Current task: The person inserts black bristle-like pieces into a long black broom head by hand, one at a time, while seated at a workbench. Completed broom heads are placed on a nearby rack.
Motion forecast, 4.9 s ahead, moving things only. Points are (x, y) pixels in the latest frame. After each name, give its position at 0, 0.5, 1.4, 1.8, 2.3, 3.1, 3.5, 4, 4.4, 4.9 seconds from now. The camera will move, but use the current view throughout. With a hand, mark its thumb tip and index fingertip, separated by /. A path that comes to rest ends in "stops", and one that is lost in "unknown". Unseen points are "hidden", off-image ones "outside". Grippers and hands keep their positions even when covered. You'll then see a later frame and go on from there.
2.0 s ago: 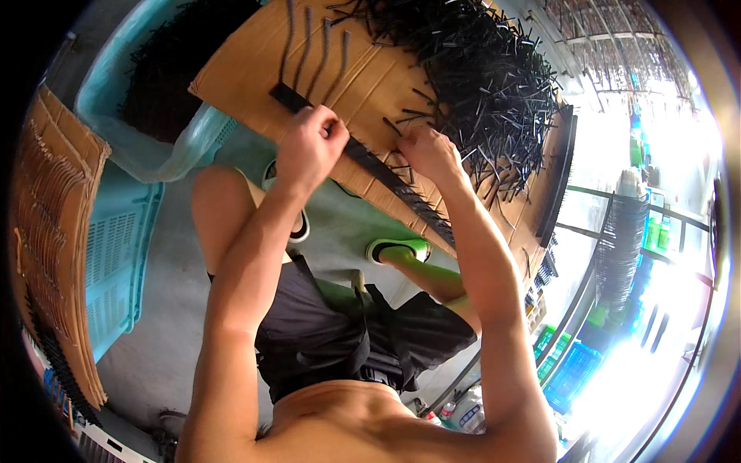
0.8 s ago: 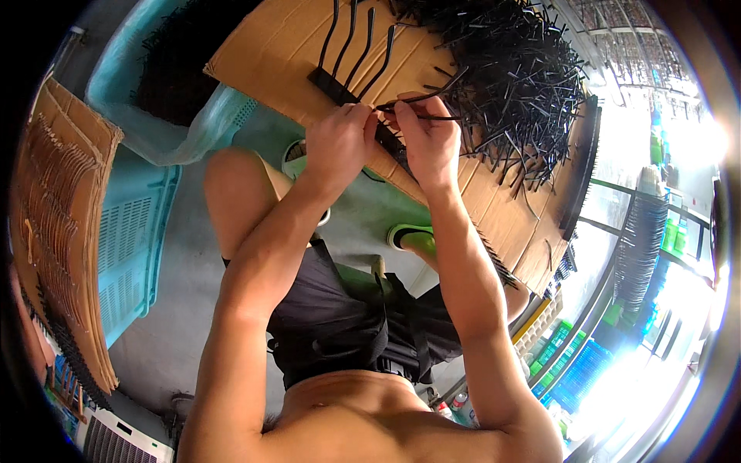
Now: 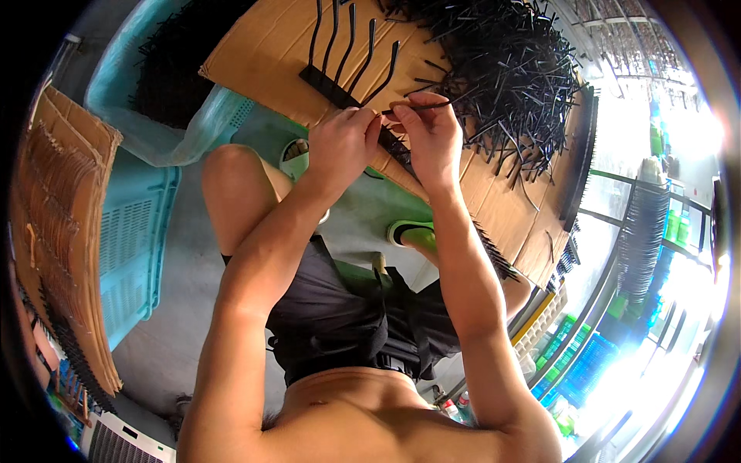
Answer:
long black toothed strip: (405, 160) (409, 166) (404, 152) (395, 147) (400, 150) (399, 150) (401, 146) (400, 151) (388, 139) (382, 132)
curved black plastic piece: (389, 76) (385, 73) (356, 51) (356, 52) (366, 52) (365, 50) (365, 47) (358, 51) (322, 30) (326, 32)
curved black plastic piece: (428, 106) (412, 97) (376, 64) (377, 64) (386, 65) (385, 63) (384, 62) (378, 63) (340, 41) (347, 43)
curved black plastic piece: hidden hidden hidden (460, 89) (422, 87) (416, 85) (396, 75) (390, 77) (350, 52) (358, 54)
curved black plastic piece: hidden hidden hidden hidden (424, 94) (432, 98) (436, 100) (433, 103) (369, 65) (376, 67)
left hand: (378, 121)/(372, 118) (376, 121)/(367, 123) (377, 108)/(365, 107) (373, 110)/(363, 106) (373, 111)/(363, 114) (370, 111)/(363, 113) (384, 126)/(375, 118) (381, 124)/(375, 124) (361, 103)/(349, 104) (375, 112)/(364, 110)
right hand: (401, 108)/(408, 99) (384, 117)/(390, 108) (460, 128)/(467, 122) (451, 98)/(449, 94) (393, 101)/(400, 105) (387, 102)/(397, 104) (409, 105)/(411, 107) (403, 106)/(407, 107) (448, 117)/(452, 105) (418, 88)/(422, 92)

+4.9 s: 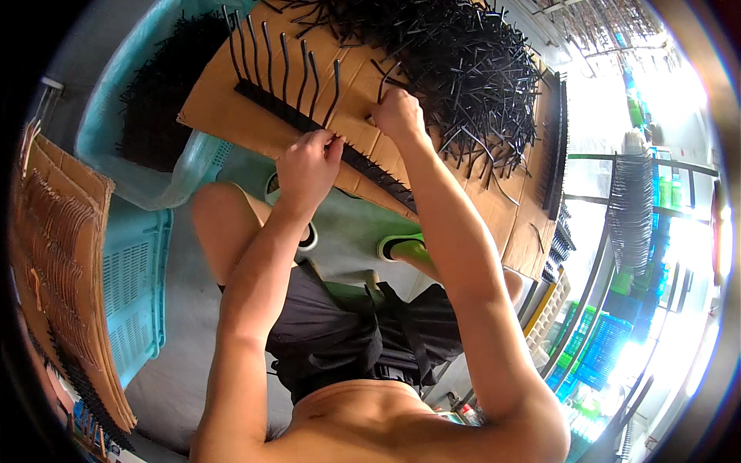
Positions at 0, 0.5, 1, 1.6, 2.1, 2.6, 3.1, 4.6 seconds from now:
curved black plastic piece: (286, 68) (290, 68) (287, 67) (283, 66) (263, 59) (254, 50) (257, 49) hidden
curved black plastic piece: (306, 75) (310, 73) (305, 74) (302, 74) (280, 67) (271, 56) (275, 54) hidden
curved black plastic piece: (317, 84) (322, 83) (317, 85) (314, 83) (292, 76) (282, 63) stops
curved black plastic piece: (336, 94) (343, 91) (337, 92) (335, 92) (310, 82) (301, 70) stops
curved black plastic piece: (383, 83) (384, 106) (356, 105) (353, 103) (328, 94) (319, 79) (323, 78) (316, 76)
curved black plastic piece: hidden (394, 112) (387, 119) (396, 124) (343, 103) (335, 88) (338, 87) (332, 85)
curved black plastic piece: hidden hidden hidden hidden hidden hidden (394, 91) (356, 94)
left hand: (341, 137)/(330, 136) (338, 139)/(332, 141) (337, 144)/(332, 143) (350, 147)/(342, 151) (332, 135)/(324, 143) (337, 134)/(329, 131) stops
right hand: (381, 107)/(386, 109) (358, 125)/(360, 123) (355, 134)/(357, 126) (368, 132)/(370, 129) (380, 112)/(369, 95) (423, 102)/(418, 95) (375, 101)/(381, 96) (346, 122)/(356, 122)

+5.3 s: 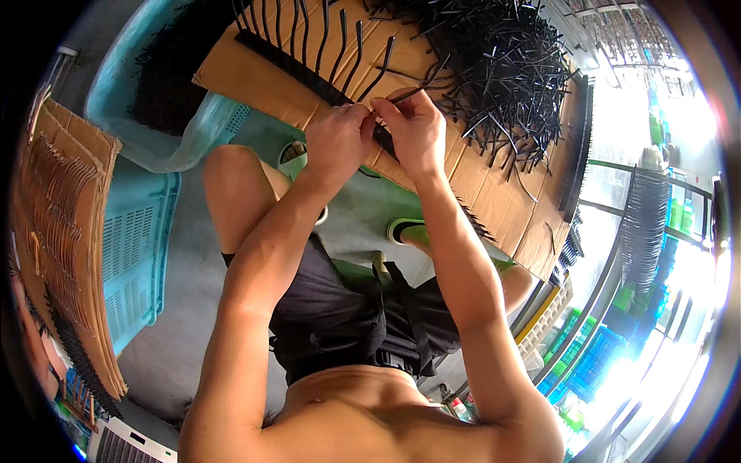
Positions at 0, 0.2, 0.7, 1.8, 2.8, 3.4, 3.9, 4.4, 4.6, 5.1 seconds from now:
long black toothed strip: (365, 120) (362, 119) (356, 122) (348, 109) (324, 91) (322, 89) stops
curved black plastic piece: (306, 29) (304, 28) (282, 26) hidden hidden hidden hidden hidden hidden hidden
curved black plastic piece: (325, 36) (323, 36) (294, 34) hidden hidden hidden hidden hidden hidden hidden
curved black plastic piece: (343, 46) (342, 46) (311, 40) hidden hidden hidden hidden hidden hidden hidden
curved black plastic piece: (358, 58) (356, 57) (329, 51) (324, 37) (291, 19) (297, 17) (309, 22) (306, 23) hidden hidden
curved black plastic piece: (383, 71) (381, 69) (344, 61) (347, 47) (305, 27) (311, 24) (331, 28) stops
curved black plastic piece: (415, 90) (416, 87) (368, 73) (361, 60) (328, 35) (334, 31) (347, 40) (345, 43) stops
curved black plastic piece: hidden hidden (381, 90) (386, 75) (342, 46) (348, 45) (365, 48) (363, 51) stops
curved black plastic piece: hidden hidden hidden hidden hidden hidden (404, 67) (404, 73) (376, 63) (375, 65)
curved black plastic piece: hidden hidden hidden hidden hidden hidden hidden (412, 71) (398, 63) (413, 76)
left hand: (370, 115)/(362, 120) (370, 115)/(362, 120) (361, 115)/(353, 116) (354, 106)/(347, 107) (355, 101)/(346, 102) (357, 100)/(348, 100) (353, 102)/(345, 104) (352, 103)/(346, 104) (354, 108)/(346, 106) (361, 113)/(357, 116)
right hand: (377, 103)/(387, 106) (377, 102)/(386, 105) (367, 108)/(374, 103) (360, 100)/(367, 92) (418, 79)/(411, 65) (440, 62)/(441, 60) (377, 77)/(380, 84) (361, 90)/(371, 90) (360, 92)/(367, 91) (365, 98)/(378, 102)

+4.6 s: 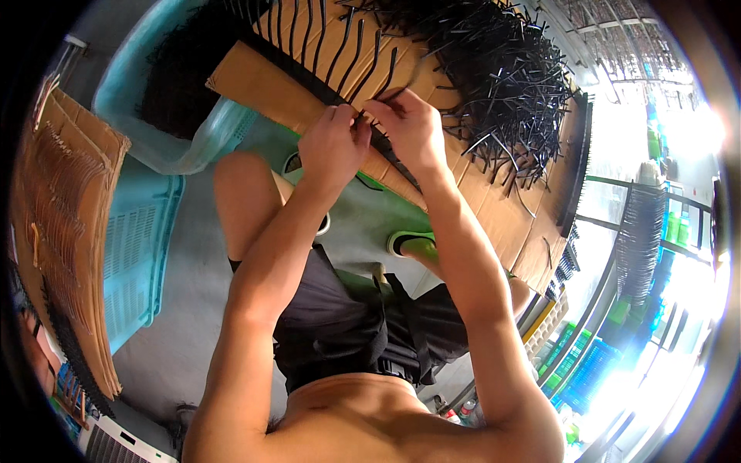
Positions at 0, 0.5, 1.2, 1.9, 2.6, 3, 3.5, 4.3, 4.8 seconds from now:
curved black plastic piece: (374, 65) (373, 66) (333, 46) (335, 47) hidden hidden hidden hidden hidden
curved black plastic piece: (389, 79) (388, 81) (349, 55) (351, 56) (354, 52) (354, 52) (353, 51) hidden hidden
curved black plastic piece: (411, 81) (425, 94) (361, 67) (364, 68) (368, 66) (368, 64) (366, 65) hidden hidden
curved black plastic piece: hidden hidden hidden hidden (428, 96) (420, 108) (400, 94) (396, 92) (394, 92)
curved black plastic piece: hidden hidden hidden hidden (447, 112) (440, 133) (445, 129) (435, 117) (434, 119)
left hand: (366, 122)/(358, 120) (372, 127)/(368, 130) (373, 125)/(367, 118) (379, 126)/(368, 120) (375, 126)/(367, 124) (375, 125)/(368, 126) (379, 136)/(368, 132) (381, 138)/(378, 136) (379, 137)/(376, 137)
right hand: (374, 107)/(380, 106) (378, 113)/(389, 117) (433, 121)/(441, 120) (450, 132)/(451, 125) (415, 103)/(415, 103) (400, 113)/(400, 114) (399, 123)/(400, 117) (398, 126)/(398, 126) (397, 127)/(397, 124)

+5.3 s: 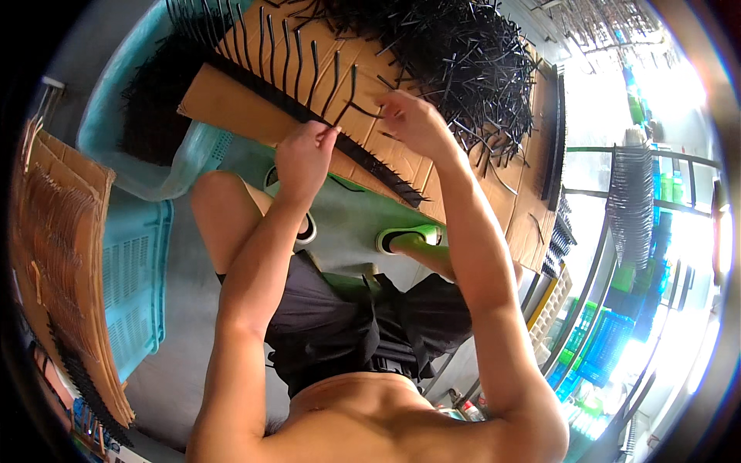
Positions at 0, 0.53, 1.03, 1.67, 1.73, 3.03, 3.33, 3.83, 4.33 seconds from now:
long black toothed strip: (280, 102) (283, 100) (278, 99) (272, 93) (272, 95) (269, 92) (268, 89) (260, 84) (258, 84)
curved black plastic piece: (336, 84) (341, 80) (334, 81) (318, 67) (317, 70) hidden hidden hidden hidden
curved black plastic piece: (352, 96) (358, 92) (351, 93) (334, 79) (333, 81) (332, 86) (334, 82) hidden hidden
curved black plastic piece: hidden (400, 103) (362, 105) (348, 90) (348, 92) (351, 95) (352, 93) (335, 85) (336, 84)
curved black plastic piece: hidden hidden hidden (388, 97) (387, 99) (387, 99) (389, 104) (352, 98) (351, 97)
right hand: (394, 119)/(390, 106) (374, 124)/(371, 120) (348, 140)/(354, 129) (366, 116)/(378, 105) (364, 114)/(375, 102) (366, 116)/(371, 108) (352, 130)/(361, 121) (405, 85)/(400, 76) (366, 126)/(367, 125)

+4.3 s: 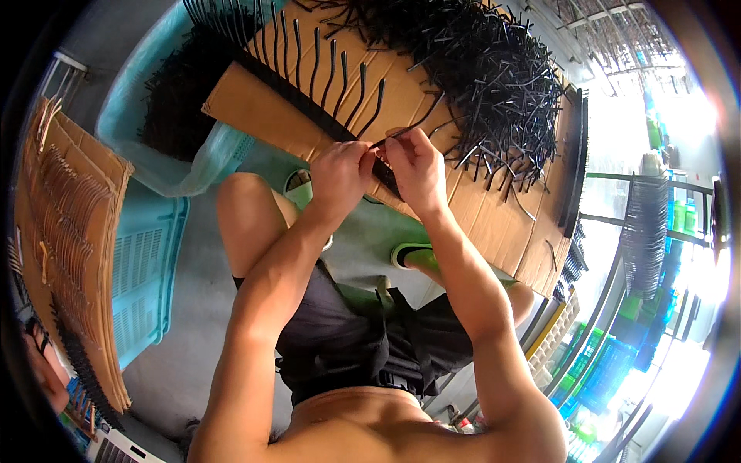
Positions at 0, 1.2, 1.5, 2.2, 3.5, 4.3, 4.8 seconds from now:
curved black plastic piece: (377, 110) (364, 101) (366, 98) (366, 96) hidden hidden hidden
curved black plastic piece: (417, 124) (378, 111) (381, 108) (382, 107) hidden hidden hidden
curved black plastic piece: hidden hidden (431, 113) (427, 132) (377, 116) (384, 111) (366, 108)
curved black plastic piece: hidden hidden hidden hidden (428, 157) (428, 154) (398, 128)
left hand: (371, 151)/(368, 148) (377, 154)/(365, 153) (378, 151)/(368, 152) (375, 152)/(369, 151) (375, 163)/(369, 160) (389, 165)/(379, 167) (381, 167)/(377, 163)
right hand: (391, 142)/(391, 140) (449, 123)/(448, 115) (401, 125)/(402, 124) (391, 138)/(395, 140) (448, 157)/(445, 149) (404, 155)/(404, 155) (384, 161)/(389, 153)

